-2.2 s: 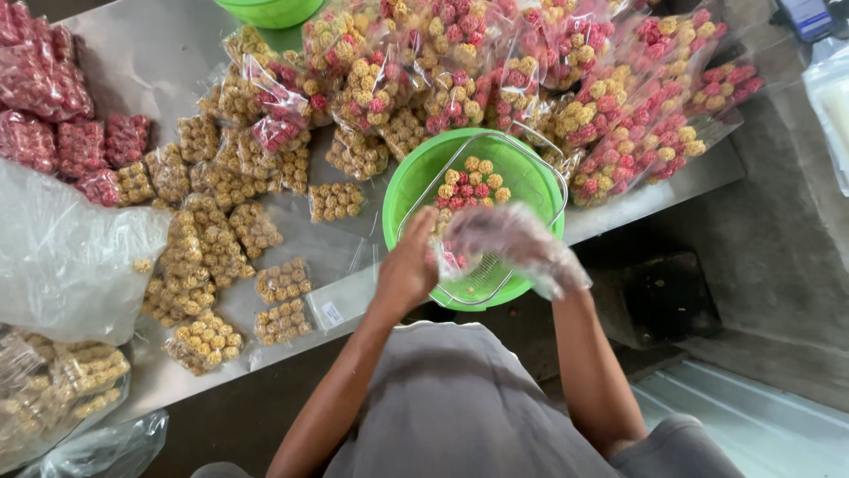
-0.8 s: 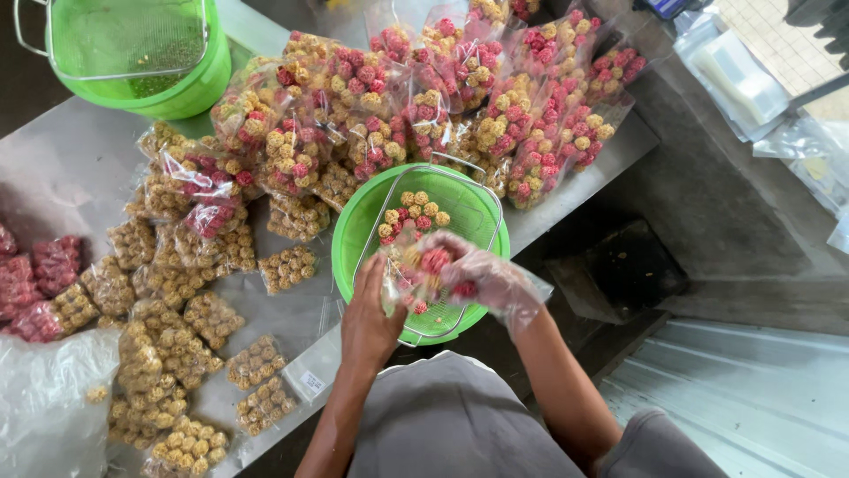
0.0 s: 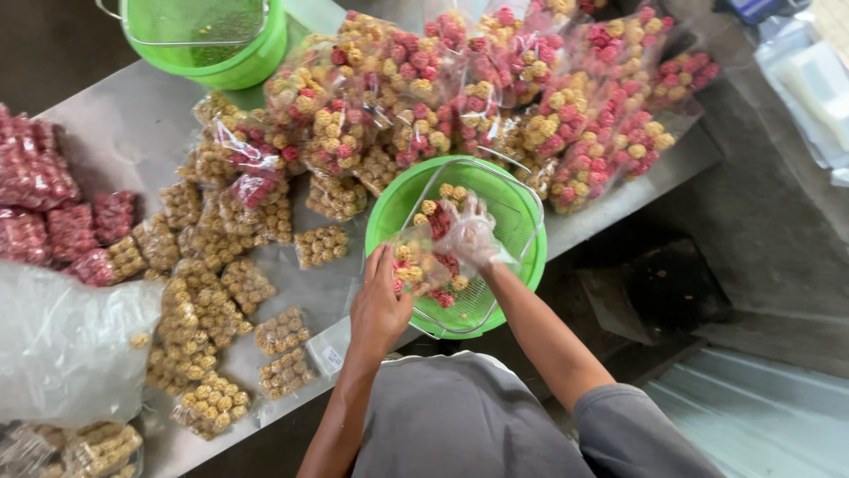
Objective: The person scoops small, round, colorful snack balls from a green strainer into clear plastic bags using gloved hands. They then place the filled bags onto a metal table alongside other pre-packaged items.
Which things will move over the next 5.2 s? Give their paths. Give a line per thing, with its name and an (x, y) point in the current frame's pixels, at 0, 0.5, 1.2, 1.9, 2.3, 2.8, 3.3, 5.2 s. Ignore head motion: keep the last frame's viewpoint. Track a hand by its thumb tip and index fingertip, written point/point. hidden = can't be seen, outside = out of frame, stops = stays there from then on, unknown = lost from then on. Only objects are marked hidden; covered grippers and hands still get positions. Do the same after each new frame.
left hand: (404, 291)/(384, 243) (425, 286)/(387, 231) (422, 275)/(407, 226) (392, 278)/(379, 231) (416, 290)/(382, 228) (402, 283)/(399, 227) (400, 292)/(390, 240) (396, 286)/(366, 234)
right hand: (425, 235)/(446, 194) (446, 249)/(444, 217) (427, 258)/(421, 233) (411, 283)/(412, 263) (446, 264)/(447, 249) (420, 261)/(409, 248) (455, 230)/(437, 231) (476, 210)/(459, 198)

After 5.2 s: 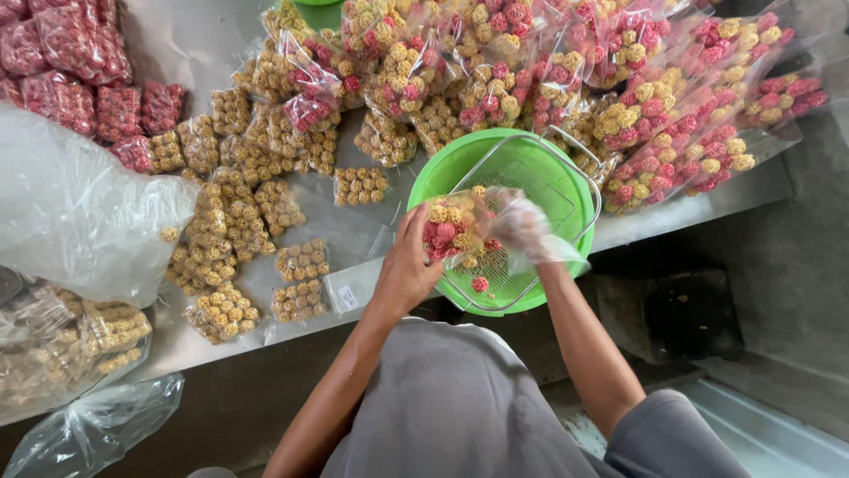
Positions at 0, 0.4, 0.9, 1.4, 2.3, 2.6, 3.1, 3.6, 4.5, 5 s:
clear bag of mixed red and yellow snack balls: (454, 230) (446, 230) (462, 230) (446, 208) (473, 214) (475, 230) (476, 223) (479, 201) (473, 224) (490, 219)
left hand: (439, 260)/(423, 200) (431, 261)/(417, 202) (449, 273)/(436, 209) (421, 231)/(418, 176) (462, 247)/(458, 186) (487, 257)/(468, 195) (454, 235)/(457, 190) (463, 220)/(463, 161) (456, 241)/(456, 192) (482, 252)/(474, 192)
right hand: (529, 204)/(516, 187) (465, 255)/(471, 228) (522, 221)/(519, 214) (508, 152)/(491, 156) (520, 233)/(521, 228) (489, 224)/(483, 214) (507, 221)/(506, 219) (439, 250)/(440, 237) (472, 278)/(460, 257) (481, 235)/(496, 199)

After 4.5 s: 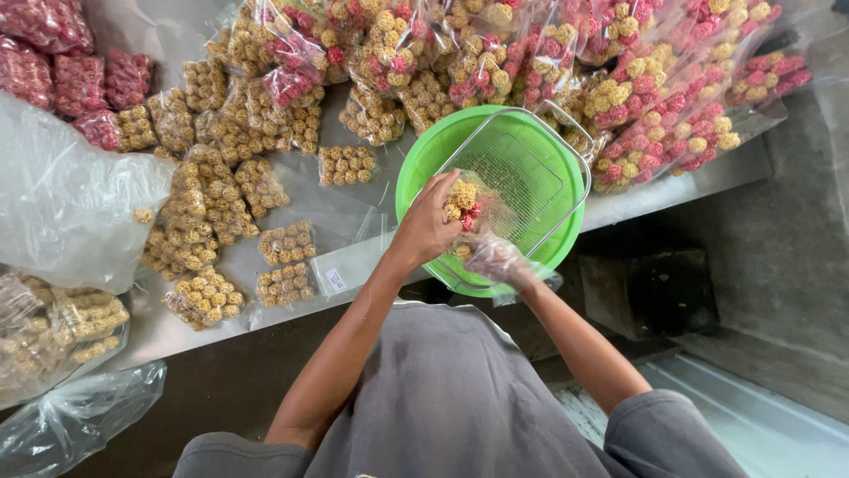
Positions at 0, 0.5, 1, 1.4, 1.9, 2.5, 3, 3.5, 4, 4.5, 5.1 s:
clear bag of mixed red and yellow snack balls: (471, 206) (489, 199) (471, 219) (483, 212) (467, 180) outside outside (381, 13) stops
small packet of yellow snack balls: (346, 165) (346, 165) (346, 165) (346, 165) (346, 165) (346, 165) (346, 165) (346, 165) (339, 177) (343, 184) (435, 234)
small packet of red snack balls: (291, 85) (291, 85) (291, 85) (291, 85) (291, 85) (291, 85) (291, 85) (291, 85) (291, 85) (292, 101) (414, 200)
left hand: (454, 225)/(453, 173) (481, 235)/(472, 173) (469, 171)/(448, 140) (421, 202)/(444, 217) (402, 189)/(428, 190) (321, 230)/(331, 230) (312, 241)/(319, 241) (263, 244)/(259, 246) (280, 133)/(267, 106) (283, 109)/(279, 88) (415, 218)/(404, 184)
right hand: (466, 262)/(454, 240) (481, 218)/(497, 180) (504, 224)/(506, 223) (561, 180)/(516, 171) (445, 169)/(457, 157) outside outside (298, 123)/(293, 112) (344, 205)/(333, 164) (356, 175)/(368, 185) (449, 208)/(452, 201)

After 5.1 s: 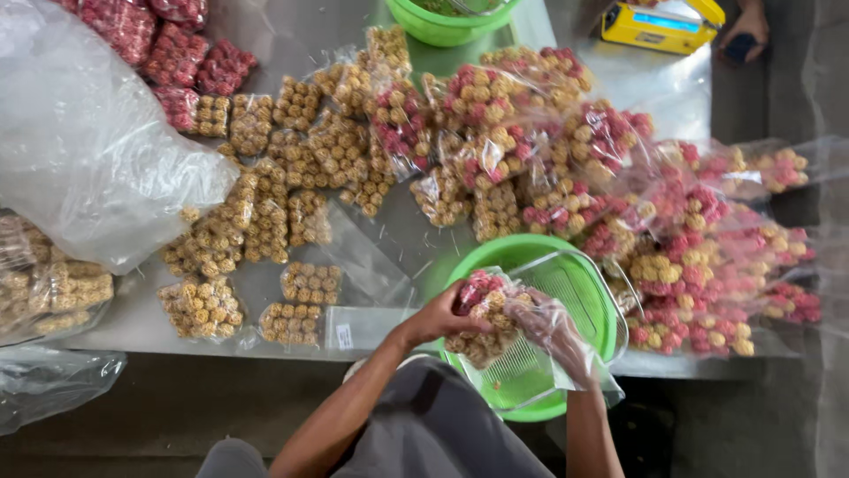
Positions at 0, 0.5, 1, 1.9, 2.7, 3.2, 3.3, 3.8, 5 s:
small packet of yellow snack balls: (488, 332) (530, 348) (527, 352) (530, 311) (508, 309) (558, 342) (551, 347) (528, 377) hidden
small packet of red snack balls: (478, 292) (516, 361) (518, 363) (527, 334) (520, 331) (549, 356) (543, 361) (524, 386) hidden
large translucent white plastic bag: (93, 146) (93, 146) (93, 146) (93, 146) (93, 146) (93, 146) (93, 146) (93, 146) (29, 113)
left hand: (485, 320)/(476, 276) (529, 352)/(525, 354) (541, 348)/(518, 336) (512, 333)/(506, 334) (504, 337)/(504, 334) (547, 373)/(541, 369) (549, 375)/(544, 378) (532, 370)/(529, 365) outside
right hand: (513, 315)/(511, 304) (548, 358)/(539, 347) (543, 365)/(536, 353) (596, 357)/(597, 354) (610, 423)/(609, 433) (561, 386)/(555, 383) (558, 382)/(554, 376) (550, 383)/(546, 367) (88, 140)/(106, 84)

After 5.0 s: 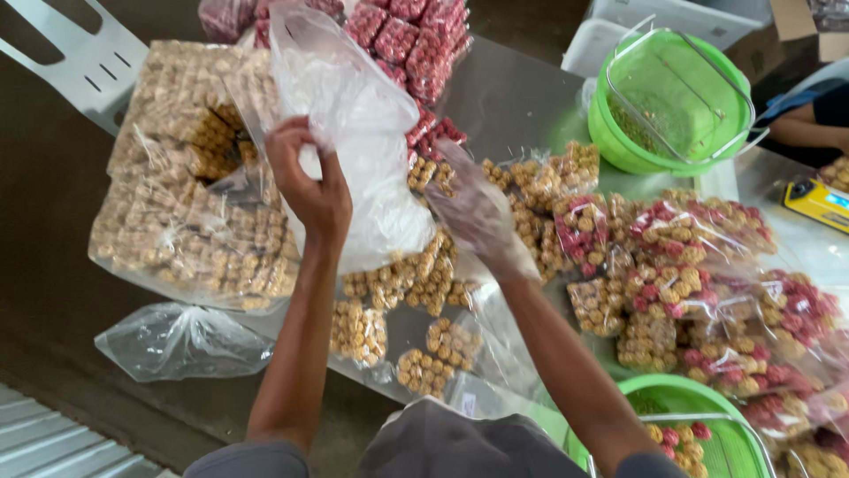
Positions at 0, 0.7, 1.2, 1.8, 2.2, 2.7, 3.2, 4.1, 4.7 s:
large translucent white plastic bag: (352, 139) (369, 190) (358, 185) (350, 203) stops
small packet of yellow snack balls: (454, 343) (454, 343) (454, 343) (454, 343) (454, 343) (461, 337) (573, 375) outside outside
small packet of yellow snack balls: (359, 332) (359, 332) (359, 332) (359, 332) (365, 329) (395, 332) (467, 348) stops
left hand: (326, 143)/(319, 146) (368, 155)/(366, 148) (297, 137)/(283, 134) (367, 324)/(348, 332) (386, 328)/(369, 326) (402, 322)/(403, 332) (503, 353)/(500, 361) outside outside
right hand: (428, 187)/(451, 149) (414, 242)/(409, 228) (407, 208)/(404, 178) (489, 372)/(490, 369) (484, 351)/(481, 345) (478, 327)/(465, 328) (587, 388)/(588, 371) outside outside

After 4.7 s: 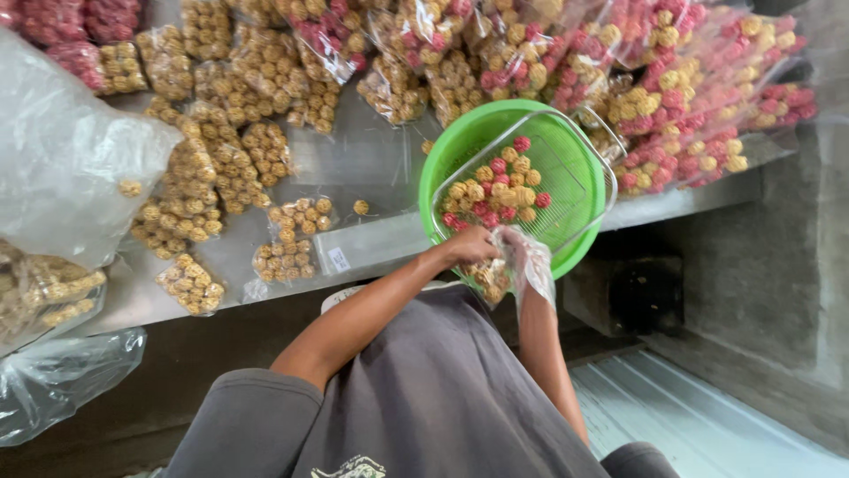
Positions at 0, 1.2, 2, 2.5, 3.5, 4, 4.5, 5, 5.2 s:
small packet of yellow snack balls: (491, 270) (311, 138) (311, 138) (311, 138) (311, 138) (311, 138) (311, 138) (239, 96) (310, 126)
small packet of red snack balls: (78, 66) (78, 66) (98, 72) (355, 126) (475, 262) (252, 154) (271, 151) (228, 135) (195, 124)
left hand: (501, 256)/(496, 257) (222, 131)/(229, 136) (117, 80)/(125, 87) (349, 163)/(347, 143) (483, 250)/(480, 252) (271, 184)/(273, 187) (301, 171)/(297, 177) (217, 83)/(217, 84) (284, 120)/(290, 111)
right hand: (510, 233)/(505, 239) (368, 170)/(366, 160) (370, 189)/(377, 181) (380, 140)/(381, 137) (519, 229)/(511, 222) (487, 229)/(488, 233) (448, 247)/(447, 249) (417, 208)/(423, 206) (374, 179)/(391, 135)

